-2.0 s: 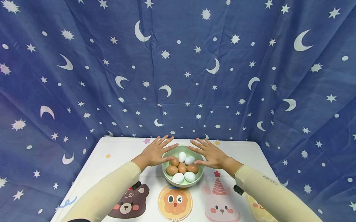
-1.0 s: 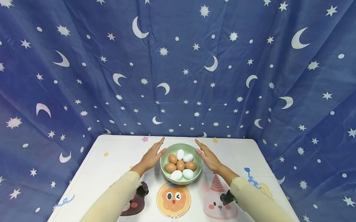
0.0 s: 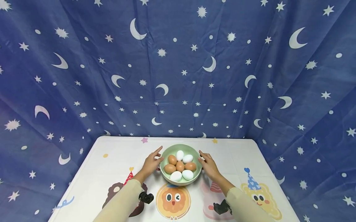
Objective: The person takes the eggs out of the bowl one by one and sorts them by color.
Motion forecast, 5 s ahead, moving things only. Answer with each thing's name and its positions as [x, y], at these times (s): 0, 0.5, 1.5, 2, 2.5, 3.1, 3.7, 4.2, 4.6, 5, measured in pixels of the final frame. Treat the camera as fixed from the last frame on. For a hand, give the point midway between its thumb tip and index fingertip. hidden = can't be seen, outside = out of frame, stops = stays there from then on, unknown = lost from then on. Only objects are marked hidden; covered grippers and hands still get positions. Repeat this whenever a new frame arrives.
right hand: [199, 154] [199, 157] [199, 158] [198, 157] [189, 160] [187, 164] [187, 167] [186, 167] [186, 166] [187, 160]

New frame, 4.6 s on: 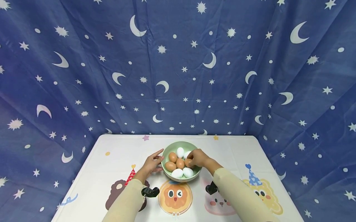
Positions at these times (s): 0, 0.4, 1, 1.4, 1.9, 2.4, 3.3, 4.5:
brown egg: [189, 163] [189, 159] [196, 151] [204, 149] [209, 153] stops
right hand: [187, 162] [188, 157] [195, 149] [203, 148] [209, 152] [209, 153] [209, 153] [203, 145]

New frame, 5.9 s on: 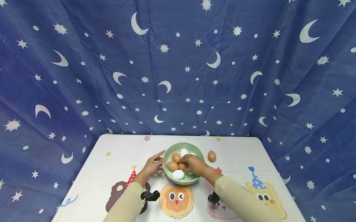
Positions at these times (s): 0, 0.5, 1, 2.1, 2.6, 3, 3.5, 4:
brown egg: [182, 166] [182, 166] [182, 165] [187, 158] [200, 152] [212, 148] [222, 153] [222, 156]
right hand: [181, 166] [181, 166] [180, 166] [186, 155] [200, 149] [212, 145] [222, 150] [223, 153]

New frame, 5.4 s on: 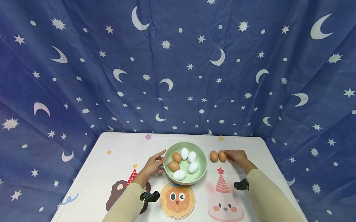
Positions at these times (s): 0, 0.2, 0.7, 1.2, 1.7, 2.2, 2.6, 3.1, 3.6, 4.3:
brown egg: [174, 166] [174, 166] [174, 166] [174, 166] [172, 166] [172, 167] [172, 166] [173, 167] [180, 161] [192, 157]
right hand: [225, 152] [225, 148] [201, 143] [176, 157] [172, 163] [171, 165] [172, 165] [172, 165] [179, 159] [192, 156]

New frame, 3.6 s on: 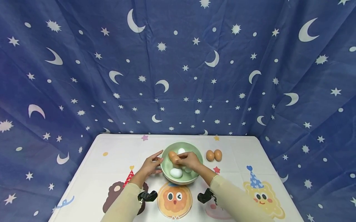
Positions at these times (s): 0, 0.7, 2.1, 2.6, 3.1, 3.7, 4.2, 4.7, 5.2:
brown egg: [177, 161] [188, 157] [224, 148] [227, 153] stops
right hand: [175, 159] [189, 156] [224, 147] [227, 152] [226, 154] [226, 155] [226, 142] [187, 140] [173, 153]

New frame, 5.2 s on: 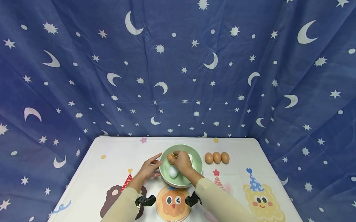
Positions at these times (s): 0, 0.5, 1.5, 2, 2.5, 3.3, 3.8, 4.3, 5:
brown egg: [171, 159] [170, 159] [169, 161] [171, 162] [179, 161] [203, 155] [223, 154] [235, 155] [236, 159]
right hand: [172, 156] [170, 159] [169, 161] [170, 161] [179, 160] [204, 154] [223, 152] [236, 153] [236, 157]

